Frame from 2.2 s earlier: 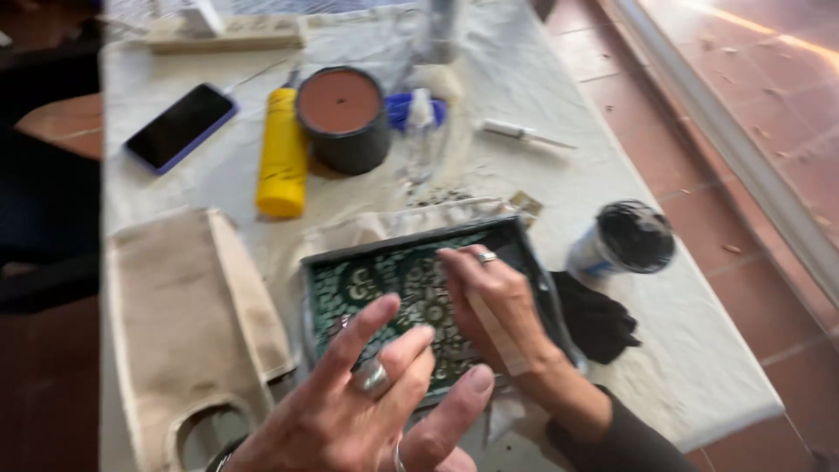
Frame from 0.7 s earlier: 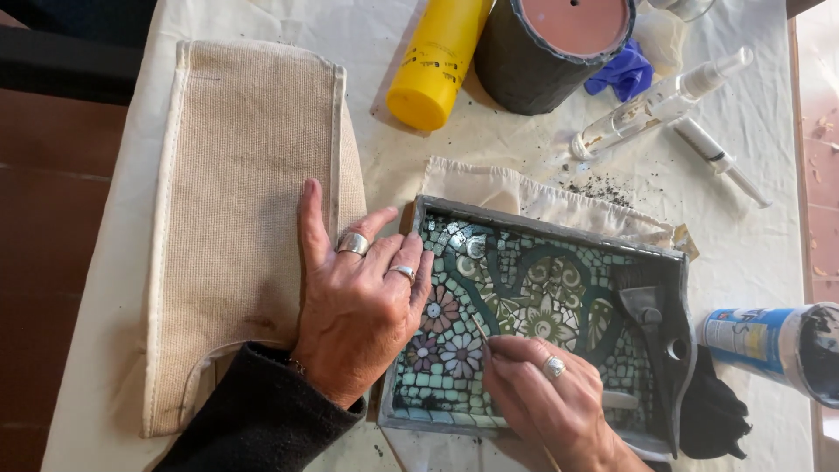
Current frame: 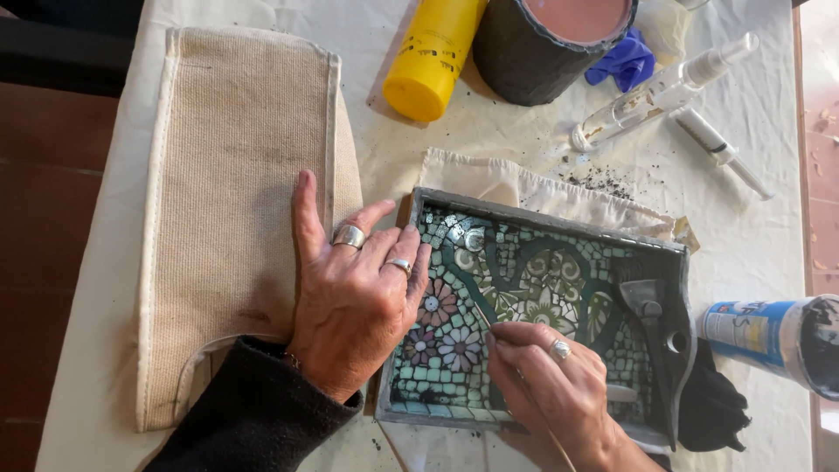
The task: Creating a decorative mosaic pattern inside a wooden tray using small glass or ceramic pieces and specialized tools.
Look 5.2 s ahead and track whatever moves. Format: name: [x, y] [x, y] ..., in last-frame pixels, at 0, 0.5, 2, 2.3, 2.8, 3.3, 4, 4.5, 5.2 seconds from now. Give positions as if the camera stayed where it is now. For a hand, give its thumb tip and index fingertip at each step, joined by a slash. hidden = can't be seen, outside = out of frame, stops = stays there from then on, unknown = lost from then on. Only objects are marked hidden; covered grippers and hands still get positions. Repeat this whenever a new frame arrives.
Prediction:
thin wooden skewer: [527, 392] [529, 412] [534, 394] [526, 389] [514, 394] [516, 402] [520, 385] [527, 384] [521, 373]
right hand: [488, 352]/[499, 359] [487, 359]/[500, 368] [482, 338]/[497, 344] [482, 336]/[496, 346] [476, 337]/[482, 345] [479, 343]/[490, 350] [486, 337]/[495, 341] [484, 334]/[495, 338] [471, 315]/[479, 317]

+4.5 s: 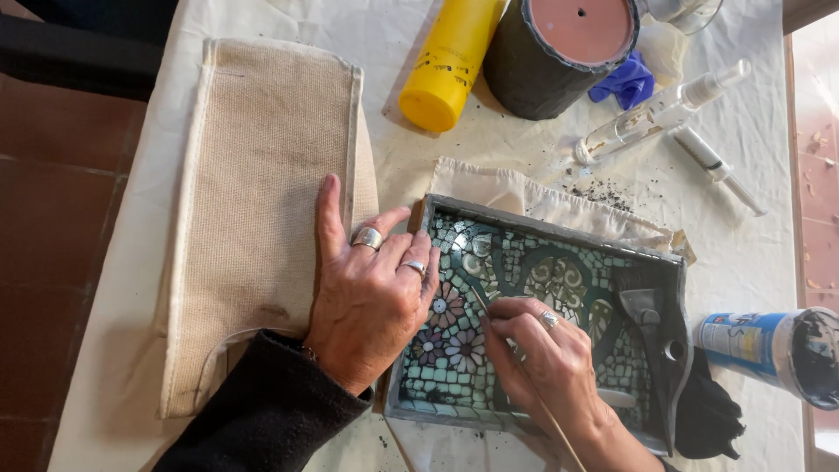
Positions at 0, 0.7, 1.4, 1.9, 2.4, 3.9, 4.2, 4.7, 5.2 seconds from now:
right hand: [488, 334]/[499, 338] [476, 315]/[485, 318] [475, 318]/[482, 319] [475, 317]/[485, 321] [472, 324]/[481, 325] [464, 313]/[472, 310] [467, 310]/[478, 312] [460, 323]/[471, 321] [460, 324]/[472, 323]

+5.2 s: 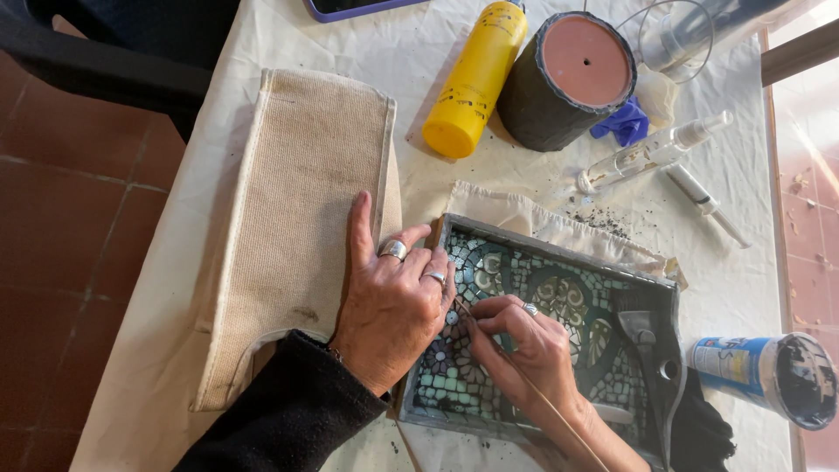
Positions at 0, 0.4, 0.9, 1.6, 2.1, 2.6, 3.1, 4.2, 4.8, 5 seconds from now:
thin wooden skewer: [532, 385] [534, 385] [534, 385] [525, 390] [527, 388] [527, 398] [520, 410] [516, 419] [510, 415] [511, 413]
right hand: [472, 335]/[484, 335] [470, 333]/[479, 332] [473, 334]/[483, 331] [473, 337]/[485, 336] [472, 340]/[482, 338] [465, 353]/[475, 352] [459, 371]/[471, 368] [457, 372]/[479, 381] [454, 369]/[469, 376] [456, 371]/[471, 377]

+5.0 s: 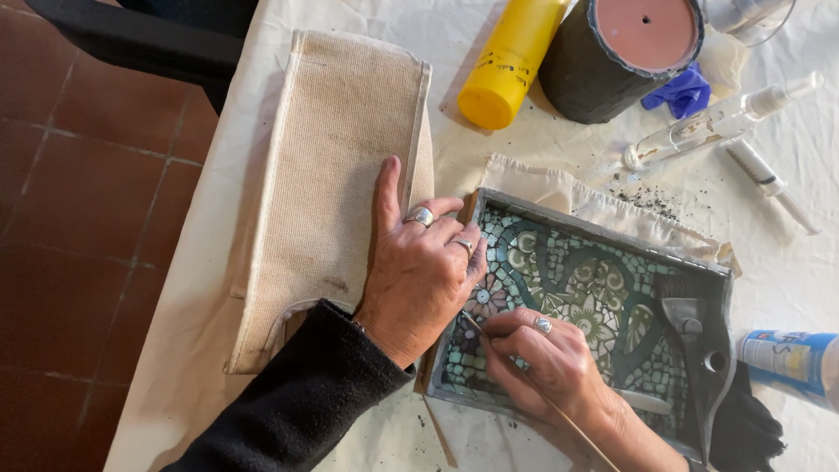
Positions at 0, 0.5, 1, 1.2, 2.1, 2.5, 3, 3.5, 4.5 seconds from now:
thin wooden skewer: [543, 393] [544, 393] [545, 401] [543, 393] [543, 409] [579, 424] [589, 407] [578, 413] [602, 395]
right hand: [487, 349]/[502, 356] [487, 345]/[497, 348] [487, 349]/[503, 356] [490, 351]/[504, 353] [478, 365]/[487, 367] [469, 397]/[500, 394] [479, 384]/[497, 387] [477, 389]/[497, 388] [492, 385]/[514, 384]

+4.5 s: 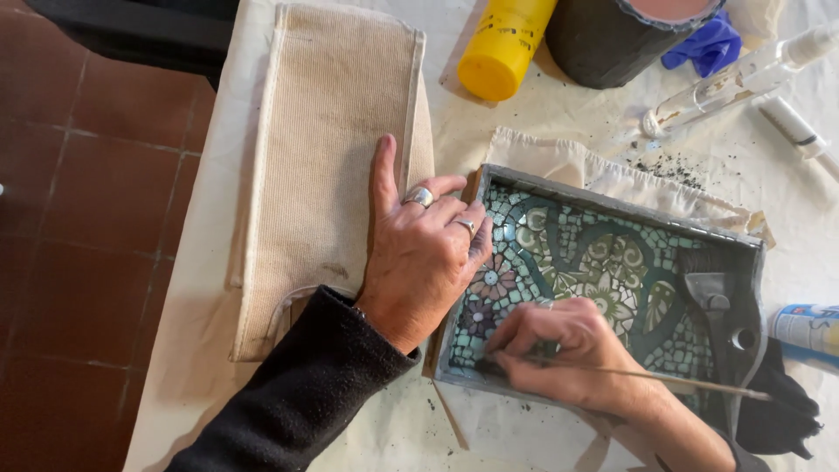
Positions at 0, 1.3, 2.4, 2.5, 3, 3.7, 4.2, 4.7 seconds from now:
thin wooden skewer: [623, 374] [603, 381] [589, 376] [587, 377] [587, 410] [587, 424] [593, 431] [614, 428]
left hand: [481, 213]/[477, 208] [478, 211]/[479, 209] [489, 209]/[496, 209] [489, 208]/[496, 209] [486, 209]/[494, 209] [481, 207]/[488, 208] stops
right hand: [506, 365]/[528, 363] [483, 370]/[506, 370] [523, 334]/[527, 321] [520, 336]/[534, 328] [516, 354]/[543, 357] [509, 381]/[535, 377] [508, 397]/[534, 394] [517, 404]/[547, 401]

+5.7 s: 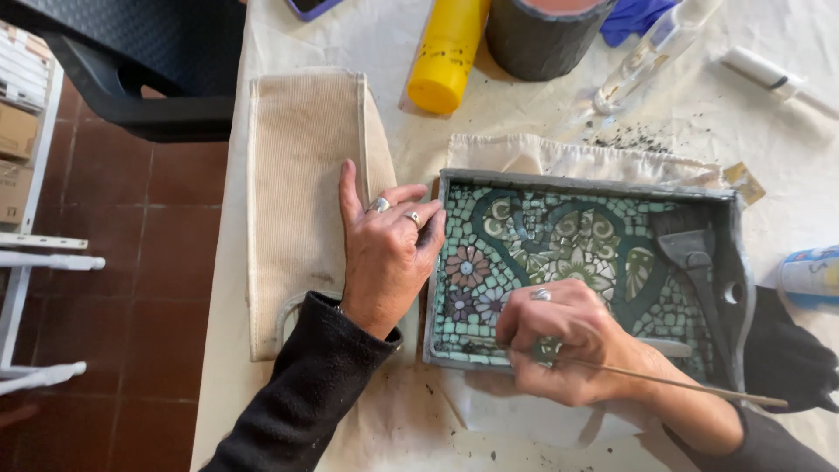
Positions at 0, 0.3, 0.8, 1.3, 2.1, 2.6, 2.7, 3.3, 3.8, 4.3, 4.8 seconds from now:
thin wooden skewer: [627, 372] [680, 354] [640, 367] [495, 359] [458, 305] [463, 307] [463, 311] [464, 307] [463, 314] stops
left hand: [436, 214]/[441, 209] [431, 209]/[431, 175] [435, 209]/[434, 178] [434, 217]/[434, 184] [437, 218]/[422, 171] [435, 221]/[427, 177] stops
right hand: [509, 362]/[541, 357] [617, 313]/[623, 297] [608, 315]/[616, 274] [474, 296]/[481, 300] [440, 295]/[447, 288] [444, 291]/[452, 286] [444, 297]/[453, 289] [442, 289]/[450, 281] [444, 298]/[450, 291] [455, 289]/[459, 291] [450, 290]/[457, 291]

